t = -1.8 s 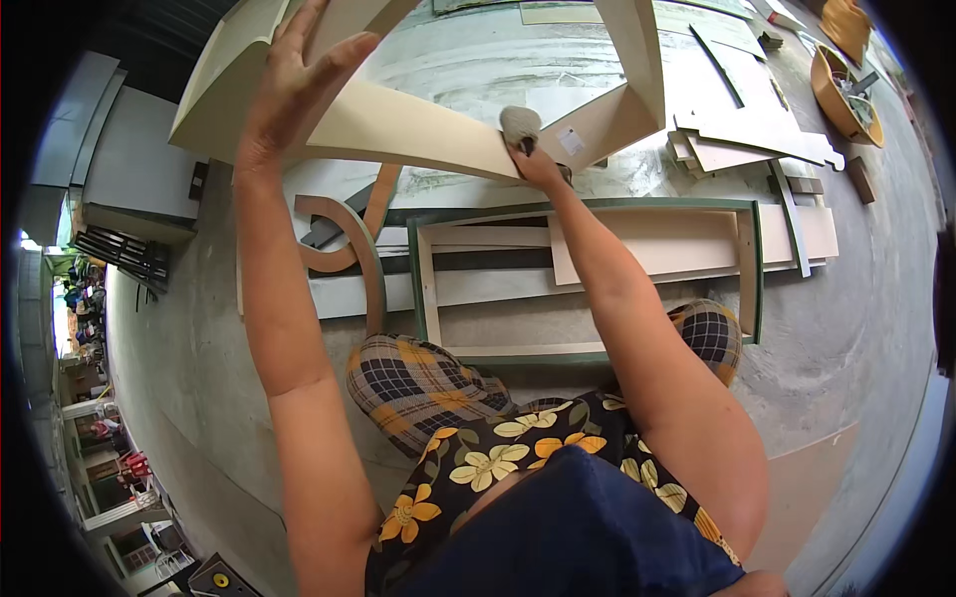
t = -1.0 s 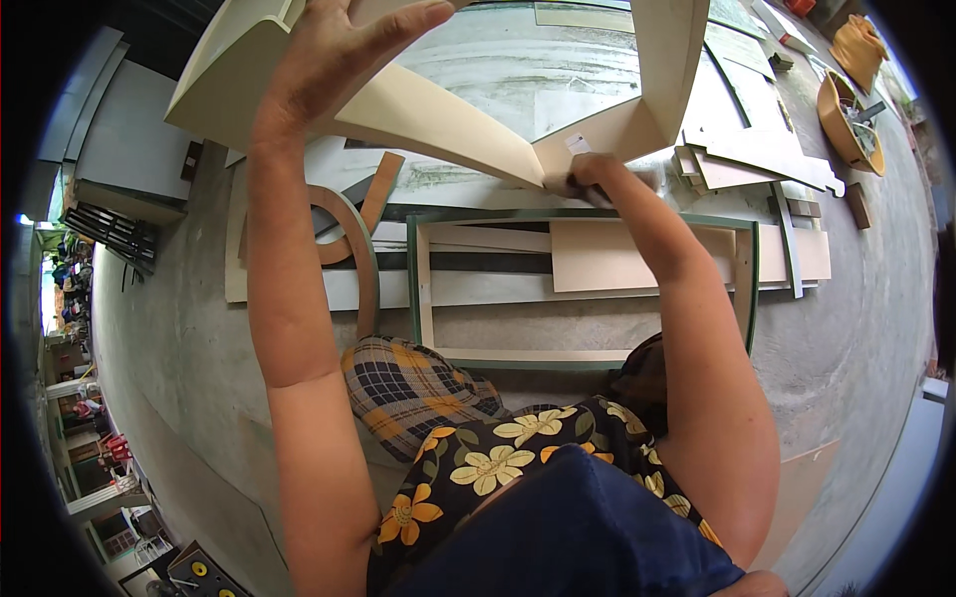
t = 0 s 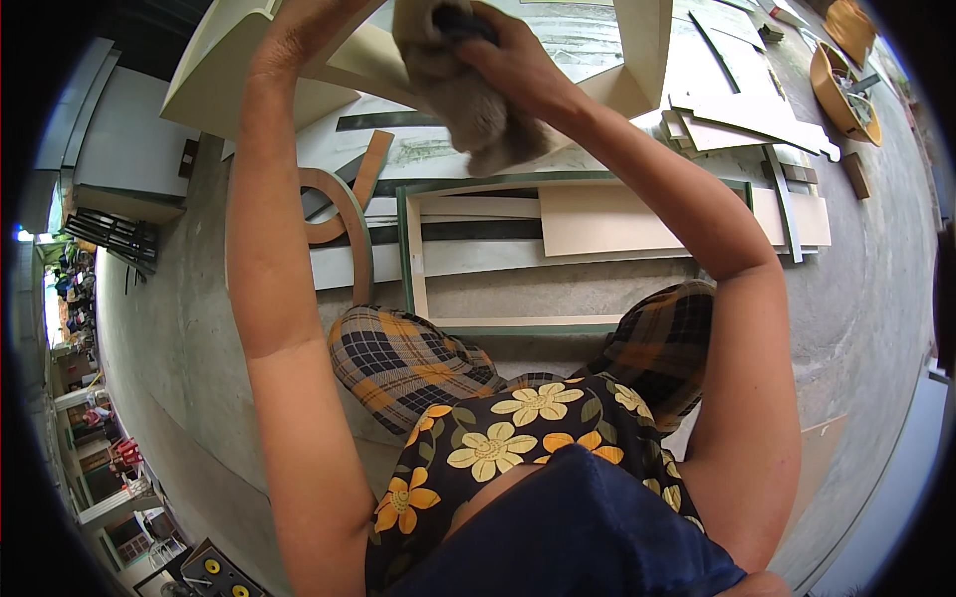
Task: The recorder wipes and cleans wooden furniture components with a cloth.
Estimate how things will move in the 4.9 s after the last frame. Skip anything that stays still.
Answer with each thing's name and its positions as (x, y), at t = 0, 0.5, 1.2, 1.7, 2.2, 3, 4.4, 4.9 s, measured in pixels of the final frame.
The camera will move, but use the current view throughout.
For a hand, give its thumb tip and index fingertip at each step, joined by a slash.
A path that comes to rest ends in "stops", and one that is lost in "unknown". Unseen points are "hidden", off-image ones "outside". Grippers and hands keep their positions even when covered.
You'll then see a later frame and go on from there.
beige wooden box frame with green edging: (485, 52) (497, 54) (493, 54) (504, 45) (483, 52) (510, 44) (526, 10) (527, 26)
grey cleaning cloth: (466, 87) (554, 19) (578, 36) (610, 81) (526, 6) (610, 96) (583, 87) (612, 97)
right hand: (451, 50)/(434, 25) outside outside (656, 56)/(650, 40) outside (642, 43)/(644, 43) (612, 67)/(609, 64) (659, 102)/(640, 103)

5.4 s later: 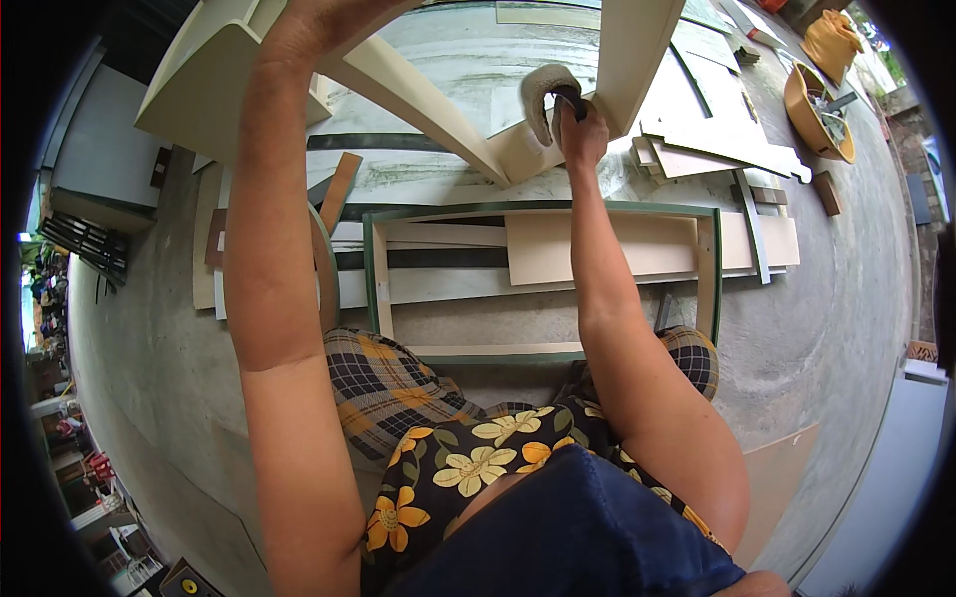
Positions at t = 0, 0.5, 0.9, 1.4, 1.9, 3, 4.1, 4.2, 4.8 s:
beige wooden box frame with green edging: (485, 75) (473, 81) (476, 78) (492, 74) (512, 70) (486, 66) (491, 56) (488, 56) (506, 39)
grey cleaning cloth: (550, 101) (571, 118) (519, 145) (591, 90) (536, 158) (477, 120) (400, 107) (396, 102) (585, 115)
left hand: outside (540, 1)/outside outside (537, 1)/outside outside outside outside outside outside
right hand: (569, 102)/(583, 98) (572, 62)/(551, 59) (514, 174)/(524, 135) (596, 93)/(602, 90) (543, 162)/(537, 159) (476, 127)/(472, 117) (404, 106)/(392, 57) (402, 117)/(385, 65) (585, 110)/(589, 102)

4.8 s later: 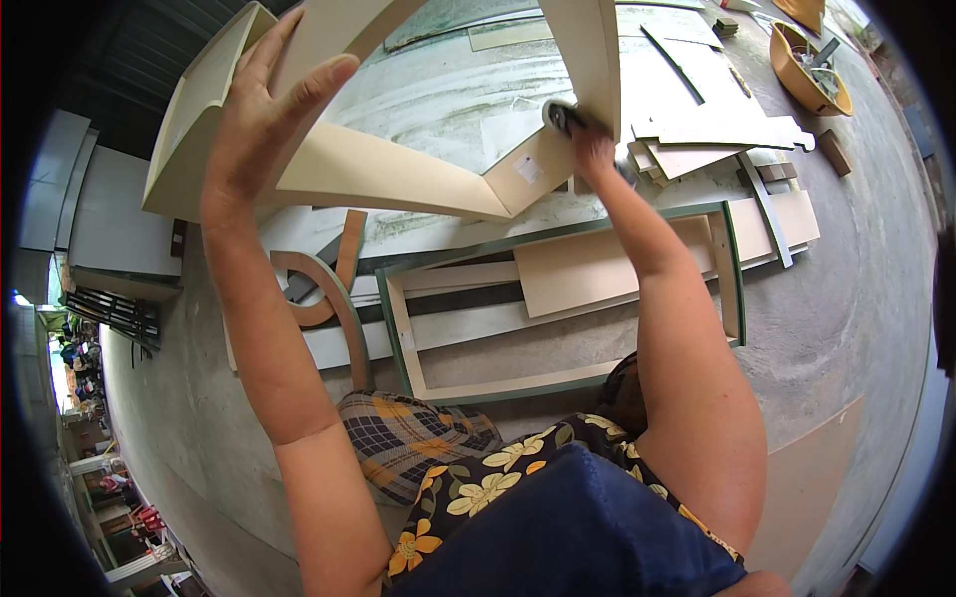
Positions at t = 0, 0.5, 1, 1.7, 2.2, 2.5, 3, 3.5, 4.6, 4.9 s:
beige wooden box frame with green edging: (441, 93) (400, 106) (441, 88) (421, 100) (425, 129) (409, 130) (410, 124) (380, 139) (434, 132) (422, 127)
grey cleaning cloth: (571, 131) (531, 85) (622, 3) (613, 26) (621, 143) outside (490, 23) (544, 60) (573, 8) (541, 5)
left hand: (346, 69)/(303, 18) (340, 81)/(285, 19) (342, 80)/(288, 21) (240, 186)/(215, 105) (221, 243)/(197, 167) (216, 247)/(190, 170) (230, 242)/(206, 161) (248, 198)/(211, 130) (371, 235)/(372, 87) (421, 264)/(416, 212)
right hand: (569, 126)/(572, 117) (544, 88)/(520, 38) outside (623, 21)/(614, 4) (628, 132)/(627, 127) (524, 5)/outside (514, 33)/(492, 16) (450, 22)/outside outside outside

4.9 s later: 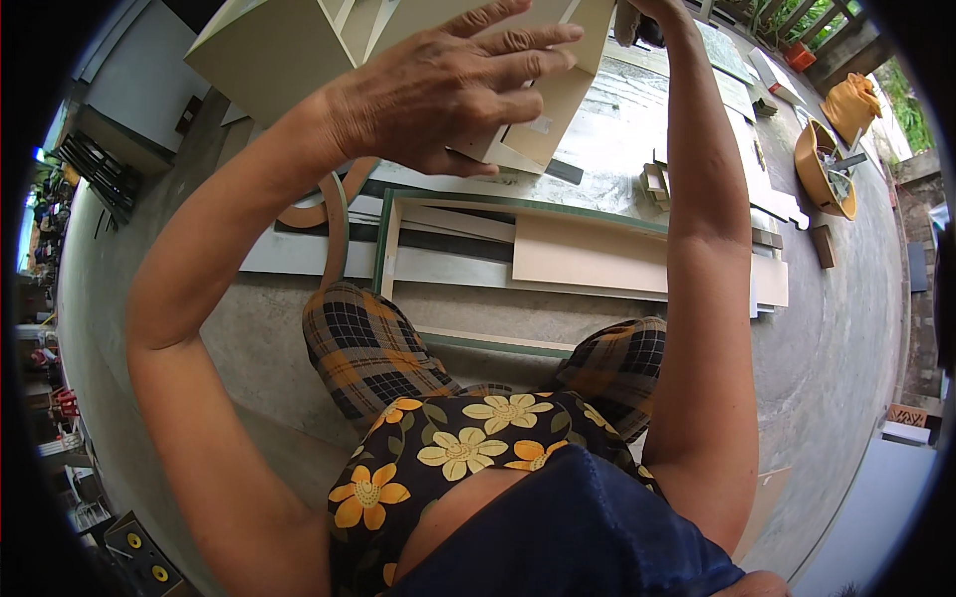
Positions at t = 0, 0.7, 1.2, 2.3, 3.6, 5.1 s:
beige wooden box frame with green edging: (515, 67) (504, 59) (500, 62) (439, 15) (562, 44) (608, 76)
grey cleaning cloth: (632, 24) (629, 38) (610, 57) outside (680, 21) (735, 128)
left hand: (490, 157)/(513, 111) (549, 142)/(535, 103) (563, 23)/outside (536, 2)/outside (702, 148)/(705, 105) (504, 13)/(489, 12)
right hand: outside outside/(668, 2) (624, 44)/(617, 41) outside (678, 40)/(675, 48) (695, 40)/(697, 48)

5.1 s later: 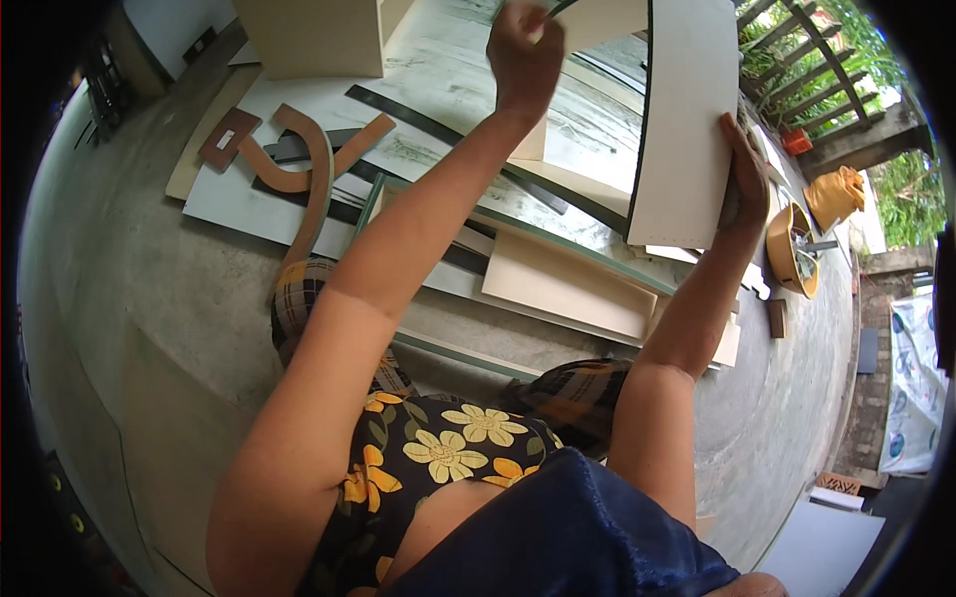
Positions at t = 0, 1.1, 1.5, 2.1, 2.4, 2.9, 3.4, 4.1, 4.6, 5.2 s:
beige wooden box frame with green edging: (627, 119) (593, 89) (583, 93) (548, 83) (547, 85) (558, 92) (570, 114) (560, 129) (538, 132) (536, 122)
grey cleaning cloth: (730, 194) (681, 97) (643, 53) (619, 82) (620, 82) (645, 106) (667, 117) (658, 145) (629, 160) (613, 157)
left hand: (556, 34)/(540, 28) (516, 136)/(532, 136) (502, 144)/(519, 147) (472, 147)/(480, 151) (472, 145)/(480, 150) (486, 135)/(489, 145) (509, 124)/(509, 136) (510, 131)/(500, 144) (498, 133)/(465, 149) (527, 134)/(529, 158)
right hand: (719, 110)/(715, 116) (734, 109)/(708, 98) (714, 96)/(687, 87) (683, 102)/(656, 95) (682, 102)/(655, 94) (695, 113)/(675, 103) (708, 132)/(681, 119) (691, 169)/(665, 154) (661, 167)/(638, 155) (650, 163)/(624, 154)

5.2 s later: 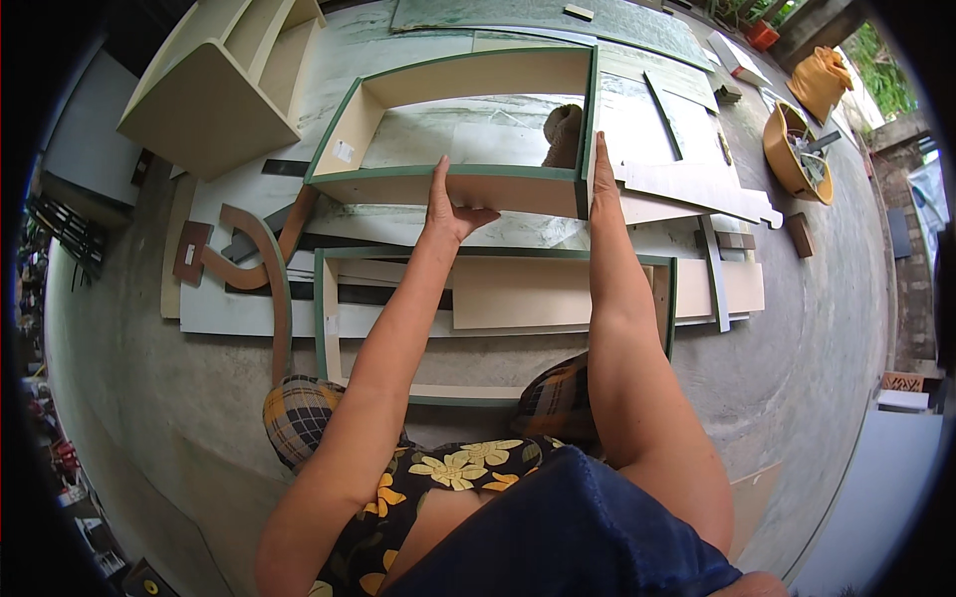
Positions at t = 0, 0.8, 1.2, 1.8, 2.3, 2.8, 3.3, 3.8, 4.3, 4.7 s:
beige wooden box frame with green edging: (460, 131) (478, 142) (476, 134) (465, 131) (465, 135) (463, 132) (462, 130) (459, 129) (470, 133) (460, 135)
grey cleaning cloth: (563, 134) (689, 161) (701, 163) (631, 122) (465, 150) (463, 147) (458, 139) (464, 145) (496, 130) (548, 95)
long black strip: (287, 167) (287, 167) (287, 167) (287, 167) (402, 185) (389, 185) (379, 194) (347, 193) (369, 134) (290, 113)
left hand: (444, 156)/(468, 171) (474, 160)/(472, 177) (482, 154)/(476, 171) (489, 152)/(482, 166) (464, 208)/(463, 192) (466, 208)/(471, 195) (440, 233)/(453, 214) (419, 216)/(428, 193) (438, 124)/(431, 84) (220, 15)/(200, 1)
right hand: (606, 127)/(575, 126) (729, 164)/(713, 165) (739, 169)/(720, 164) (652, 100)/(647, 102) (461, 163)/(467, 141) (461, 153)/(464, 148) (451, 150)/(459, 139) (461, 156)/(468, 146) (476, 139)/(496, 132) (525, 106)/(547, 102)

